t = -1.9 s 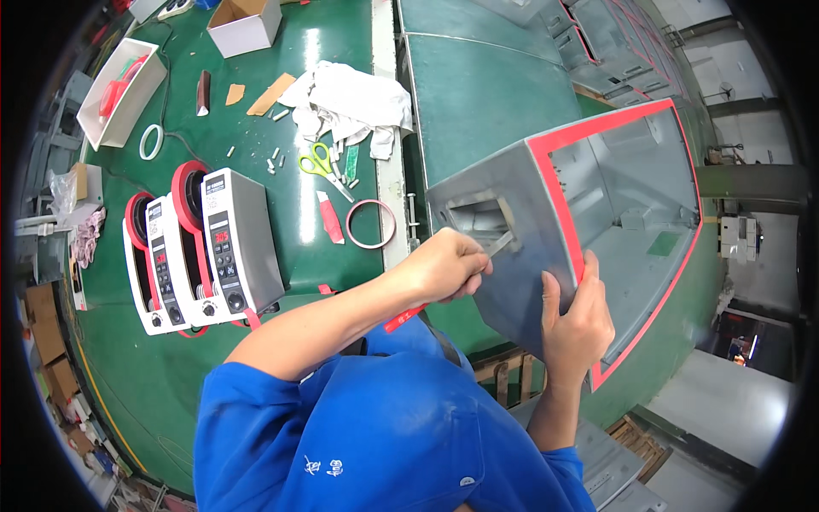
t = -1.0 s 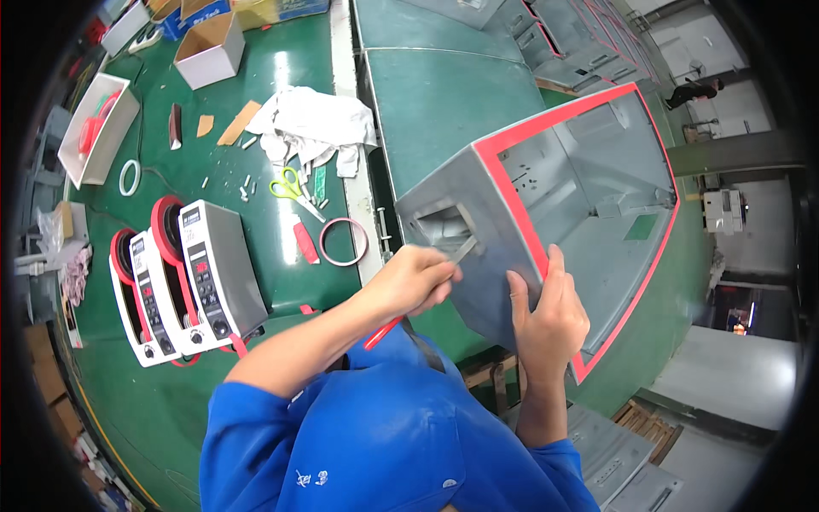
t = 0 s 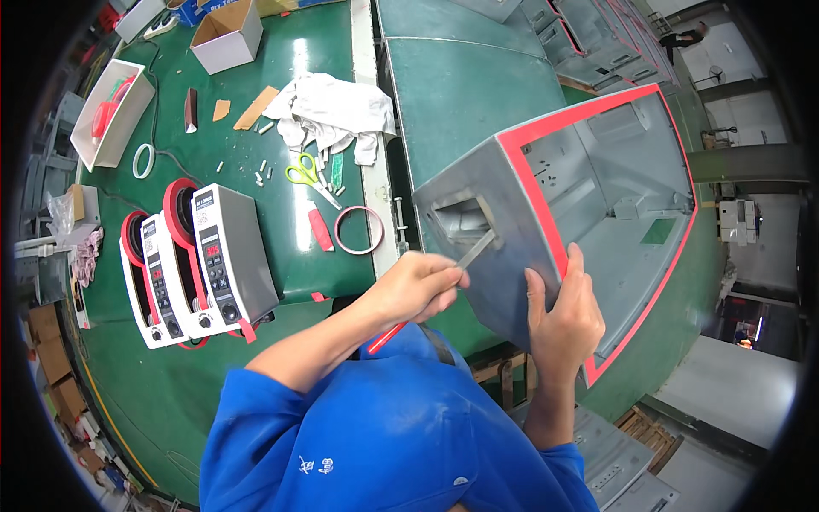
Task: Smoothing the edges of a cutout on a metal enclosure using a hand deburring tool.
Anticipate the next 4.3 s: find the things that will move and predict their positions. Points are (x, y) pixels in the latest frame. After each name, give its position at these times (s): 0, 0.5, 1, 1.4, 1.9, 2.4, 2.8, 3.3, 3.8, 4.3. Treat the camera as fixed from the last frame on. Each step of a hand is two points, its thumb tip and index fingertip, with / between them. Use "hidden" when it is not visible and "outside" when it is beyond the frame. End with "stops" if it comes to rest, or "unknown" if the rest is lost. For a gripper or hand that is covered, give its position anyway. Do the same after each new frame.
flat metal file with red handle: (436, 288) (436, 279) (458, 249) (465, 264) (471, 262) (446, 286) (433, 264) (430, 248) (427, 239) (420, 238)
left hand: (464, 270)/(471, 287) (460, 261)/(466, 276) (463, 232)/(479, 242) (466, 237)/(485, 241) (470, 237)/(490, 242) (457, 265)/(471, 274) (465, 237)/(470, 253) (459, 224)/(462, 242) (460, 216)/(463, 234) (454, 222)/(456, 240)

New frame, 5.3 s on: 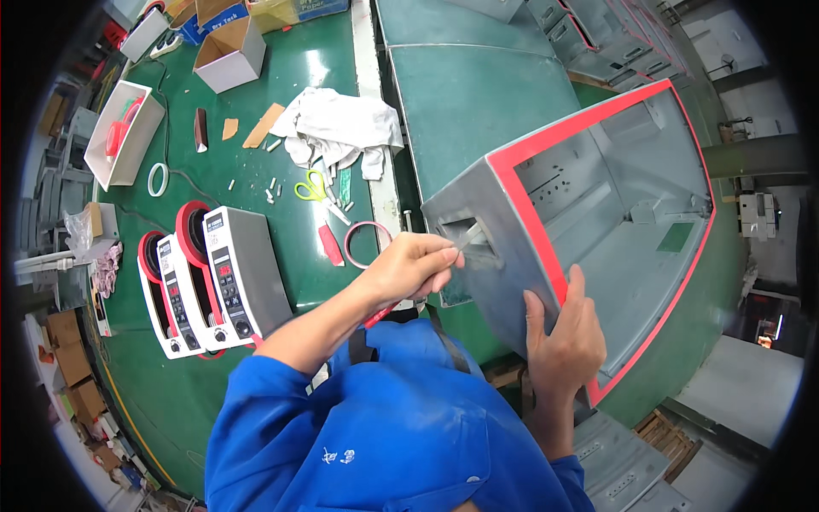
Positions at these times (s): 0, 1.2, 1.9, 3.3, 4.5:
flat metal file with red handle: (426, 275) (427, 265) (432, 289) (420, 271) (456, 245)
left hand: (457, 248)/(461, 266) (462, 257)/(466, 276) (461, 259)/(465, 276) (450, 245)/(456, 261) (461, 226)/(477, 227)

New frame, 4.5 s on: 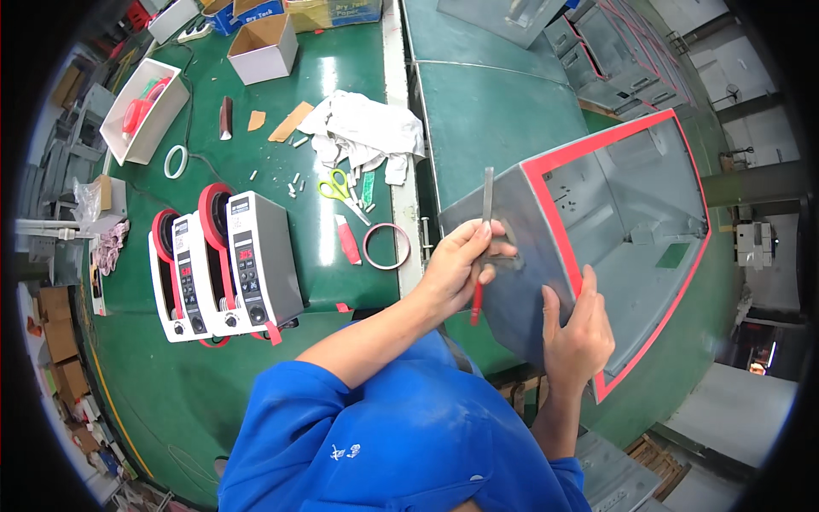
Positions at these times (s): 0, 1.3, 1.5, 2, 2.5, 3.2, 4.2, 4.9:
flat metal file with red handle: (482, 246) (482, 258) (457, 285) (449, 306) (448, 278) (443, 264) (445, 257) (454, 281)
left hand: (488, 228)/(501, 232) (479, 238)/(496, 238) (464, 266)/(478, 270) (454, 307)/(461, 308) (443, 283)/(449, 289) (437, 274)/(443, 280) (436, 268)/(442, 271) (444, 281)/(450, 282)
right hand: (555, 288)/(595, 268) (558, 291)/(597, 272) (506, 317)/(529, 288) (497, 256)/(473, 254) (487, 245)/(467, 237) (483, 244)/(465, 237) (487, 234)/(471, 229) (494, 248)/(481, 243)

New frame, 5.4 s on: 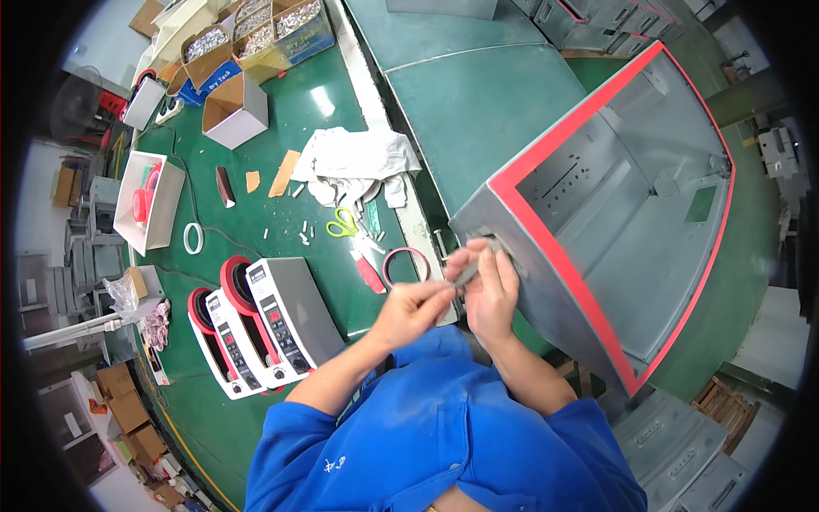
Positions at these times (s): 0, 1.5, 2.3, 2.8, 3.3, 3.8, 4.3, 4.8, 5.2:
flat metal file with red handle: (456, 284) (446, 283) (449, 283) (451, 277) (456, 278) (455, 285) (457, 291) (470, 302) (465, 314)
left hand: (447, 291)/(456, 292) (442, 289)/(444, 301) (446, 289)/(445, 302) (443, 290)/(443, 299) (446, 290)/(445, 304) (448, 301)/(449, 306) (450, 302)/(458, 296) (460, 315)/(465, 315) (458, 324)/(459, 332)
right hand: (492, 252)/(475, 246) (466, 264)/(445, 261) (471, 261)/(451, 260) (468, 263)/(449, 262) (469, 262)/(450, 263) (471, 268)/(451, 267) (477, 272)/(456, 278) (485, 289)/(465, 290) (481, 300)/(462, 300)

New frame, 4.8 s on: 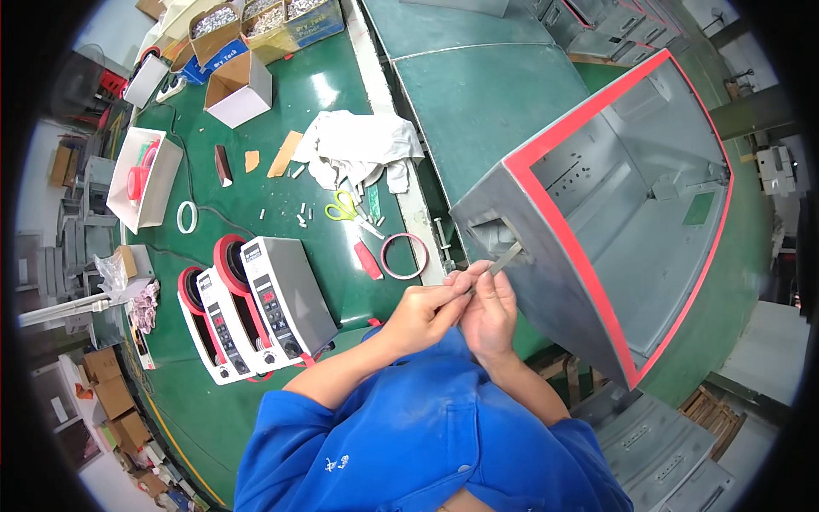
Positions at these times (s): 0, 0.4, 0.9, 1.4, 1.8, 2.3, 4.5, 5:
flat metal file with red handle: (472, 288) (466, 300) (471, 297) (468, 285) (460, 274) (454, 279) (448, 263) (449, 265)
left hand: (462, 300)/(465, 301) (459, 310)/(459, 320) (463, 301)/(460, 314) (460, 293)/(462, 299) (454, 281)/(456, 292) (446, 287)/(448, 297) (437, 272)/(450, 278) (440, 268)/(453, 277)
right hand: (488, 275)/(468, 275) (483, 286)/(464, 286) (490, 278)/(468, 279) (486, 265)/(464, 270) (477, 255)/(457, 259) (469, 256)/(450, 260) (459, 251)/(444, 252) (459, 248)/(447, 253)

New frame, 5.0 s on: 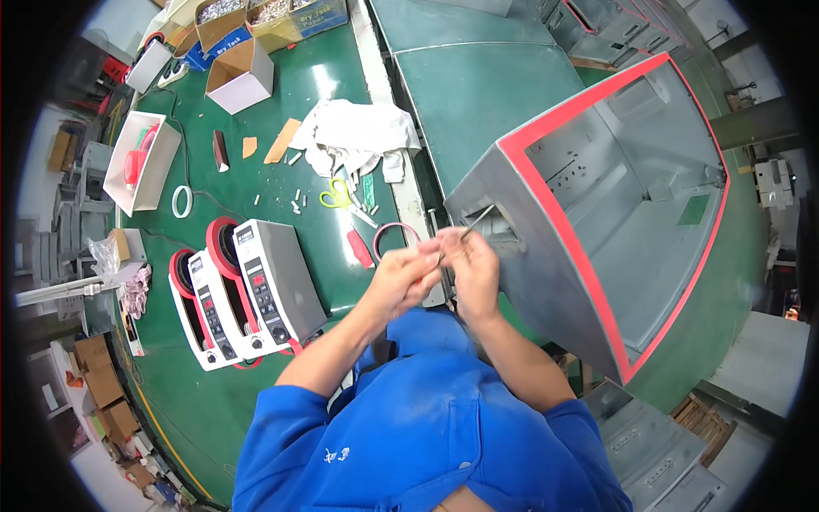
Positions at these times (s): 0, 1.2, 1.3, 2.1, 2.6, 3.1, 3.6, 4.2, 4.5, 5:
flat metal file with red handle: (443, 255) (401, 288) (396, 290) (409, 284) (455, 282) (456, 324) (469, 288) (456, 247) (472, 252) (471, 256)
left hand: (433, 258)/(447, 267) (401, 292)/(410, 295) (395, 296)/(404, 298) (407, 292)/(414, 288) (457, 287)/(458, 272) (455, 337)/(453, 324) (464, 300)/(469, 288) (464, 267)/(464, 260) stops
right hand: (453, 237)/(441, 242) (457, 263)/(465, 249) (471, 253)/(493, 229) (447, 249)/(481, 217) (464, 308)/(464, 294) (458, 313)/(448, 305) (477, 270)/(469, 255) (468, 237)/(465, 222) (492, 233)/(472, 225) (489, 237)/(467, 231)

